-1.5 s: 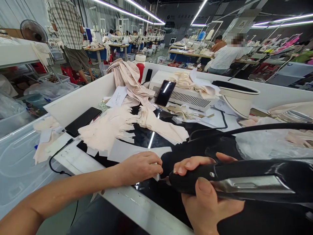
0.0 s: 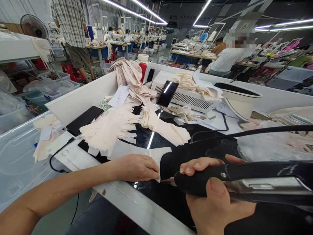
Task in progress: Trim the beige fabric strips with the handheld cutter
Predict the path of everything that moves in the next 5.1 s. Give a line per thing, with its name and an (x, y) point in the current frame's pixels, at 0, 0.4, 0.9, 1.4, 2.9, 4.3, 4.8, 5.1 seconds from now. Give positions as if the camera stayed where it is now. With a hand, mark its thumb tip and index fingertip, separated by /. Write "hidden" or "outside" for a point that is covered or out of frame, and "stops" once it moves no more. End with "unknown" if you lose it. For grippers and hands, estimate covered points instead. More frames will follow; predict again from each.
black handheld cutter: (249, 181) (248, 177) (249, 180) (251, 189) (259, 172) (264, 183) (273, 185) (271, 184)
beige fabric piece: (141, 151) (140, 151) (140, 151) (140, 153) (127, 161) (127, 159) stops
left hand: (156, 176)/(157, 180) (154, 177)/(158, 181) (155, 177)/(158, 180) (154, 178)/(159, 177) (164, 179)/(168, 176) (158, 178)/(162, 178) stops
right hand: (208, 167)/(228, 156) (204, 165)/(222, 155) (203, 166)/(222, 156) (201, 177)/(218, 163) (213, 158)/(236, 159) (216, 166)/(243, 164) (218, 166)/(245, 163) (219, 165)/(243, 163)

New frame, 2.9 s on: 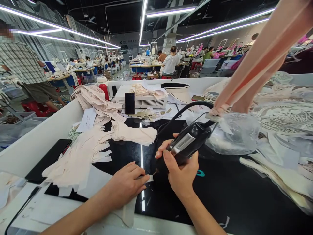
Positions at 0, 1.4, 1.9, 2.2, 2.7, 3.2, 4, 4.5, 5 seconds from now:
black handheld cutter: (185, 145) (188, 152) (192, 150) (192, 150) (177, 147) (185, 146) (181, 151) (188, 153) (193, 162)
left hand: (147, 183)/(149, 179) (141, 185)/(145, 183) (140, 185)/(143, 183) (141, 185)/(144, 182) (141, 185)/(144, 183) (140, 184)/(144, 182) (140, 185)/(144, 182) (140, 185)/(144, 182) (129, 186)/(140, 181)
right hand: (161, 147)/(173, 141) (163, 153)/(177, 143) (164, 151)/(177, 142) (166, 150)/(178, 142) (156, 147)/(166, 138) (161, 146)/(173, 138) (157, 153)/(169, 144) (163, 152)/(176, 143) (163, 160)/(178, 151)

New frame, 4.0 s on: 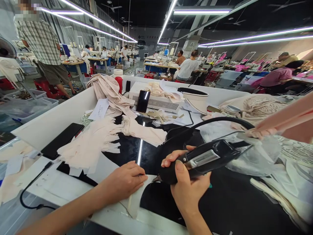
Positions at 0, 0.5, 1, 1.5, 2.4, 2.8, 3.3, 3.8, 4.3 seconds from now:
black handheld cutter: (202, 160) (208, 162) (213, 173) (218, 179) (197, 160) (189, 157) (195, 166) (189, 157) (189, 156)
beige fabric piece: (114, 168) (114, 168) (117, 170) (118, 169) (121, 173) (121, 173) (121, 171) stops
left hand: (144, 182)/(148, 180) (145, 181)/(148, 180) (133, 180)/(145, 178) (133, 180)/(141, 182) (153, 216)/(149, 185) (151, 216)/(148, 186) (147, 211)/(144, 188) (146, 217)/(144, 188) (146, 217)/(144, 188)
right hand: (174, 156)/(188, 149) (180, 156)/(195, 150) (179, 164)/(197, 158) (179, 167)/(197, 161) (168, 155)/(182, 149) (162, 152)/(176, 146) (163, 160)/(180, 153) (160, 152)/(175, 145) (161, 151)/(175, 145)

